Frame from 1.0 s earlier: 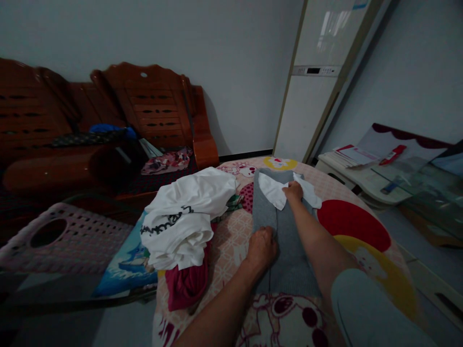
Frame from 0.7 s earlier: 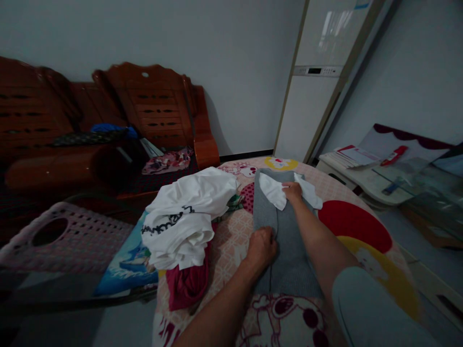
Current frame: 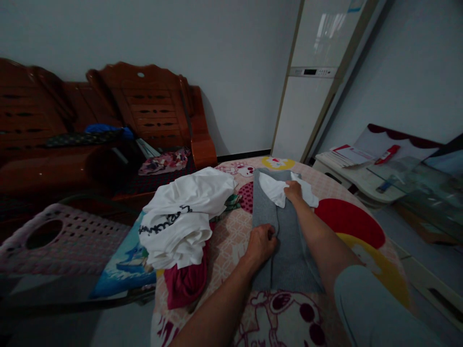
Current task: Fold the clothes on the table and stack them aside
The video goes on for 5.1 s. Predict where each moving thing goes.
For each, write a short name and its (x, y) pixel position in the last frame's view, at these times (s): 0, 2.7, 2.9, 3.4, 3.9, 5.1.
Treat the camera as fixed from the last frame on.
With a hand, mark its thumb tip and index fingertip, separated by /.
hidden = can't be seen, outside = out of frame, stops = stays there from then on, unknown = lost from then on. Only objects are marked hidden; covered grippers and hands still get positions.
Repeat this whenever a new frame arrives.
left hand: (272, 238)/(276, 235) (274, 233)/(278, 226) stops

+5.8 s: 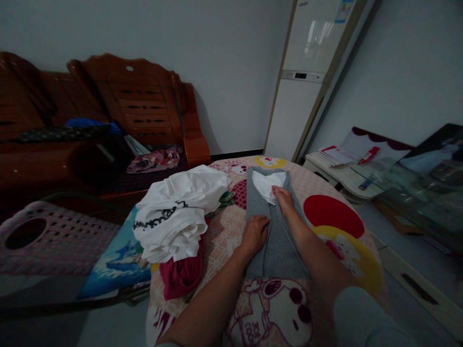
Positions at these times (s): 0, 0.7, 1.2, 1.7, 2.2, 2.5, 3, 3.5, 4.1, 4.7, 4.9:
gray shirt with white sleeves and collar: (273, 218) (273, 218) (275, 220) (276, 219) (276, 219) (276, 221) (275, 236) (275, 228) (271, 207) stops
left hand: (265, 227)/(271, 220) (265, 230)/(269, 222) (255, 264)/(263, 249) (248, 274)/(265, 254) (250, 263)/(267, 252) (255, 264)/(263, 265) (246, 282)/(260, 279) (254, 264)/(262, 263) (253, 203)/(251, 205) (251, 197)/(252, 195) (254, 199)/(253, 186)
right hand: (276, 187)/(272, 187) (283, 223)/(277, 214) (301, 263)/(292, 253) (296, 267)/(287, 253) (305, 261)/(292, 246) (303, 265)/(290, 257) (310, 296)/(289, 273) (311, 264)/(298, 257) (290, 201)/(290, 201) (294, 197)/(293, 196) (292, 198)/(291, 193)

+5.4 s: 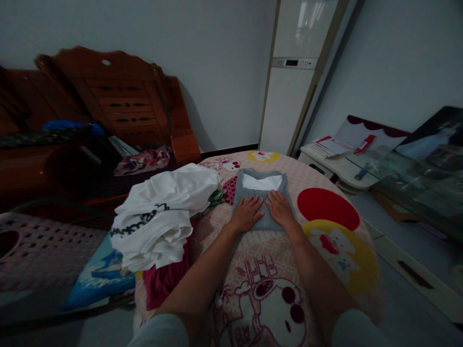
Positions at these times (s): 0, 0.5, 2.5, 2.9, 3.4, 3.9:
gray shirt with white sleeves and collar: (263, 200) (262, 200) (264, 209) stops
left hand: (262, 212)/(264, 200) (245, 204)/(250, 199) (239, 199)/(237, 196) (236, 202)/(236, 196) (248, 205)/(250, 194) (248, 204)/(251, 196)
right hand: (267, 201)/(267, 193) (267, 201)/(266, 193) (288, 197)/(290, 192) (288, 205)/(286, 198) (282, 202)/(279, 198) (284, 206)/(279, 208)

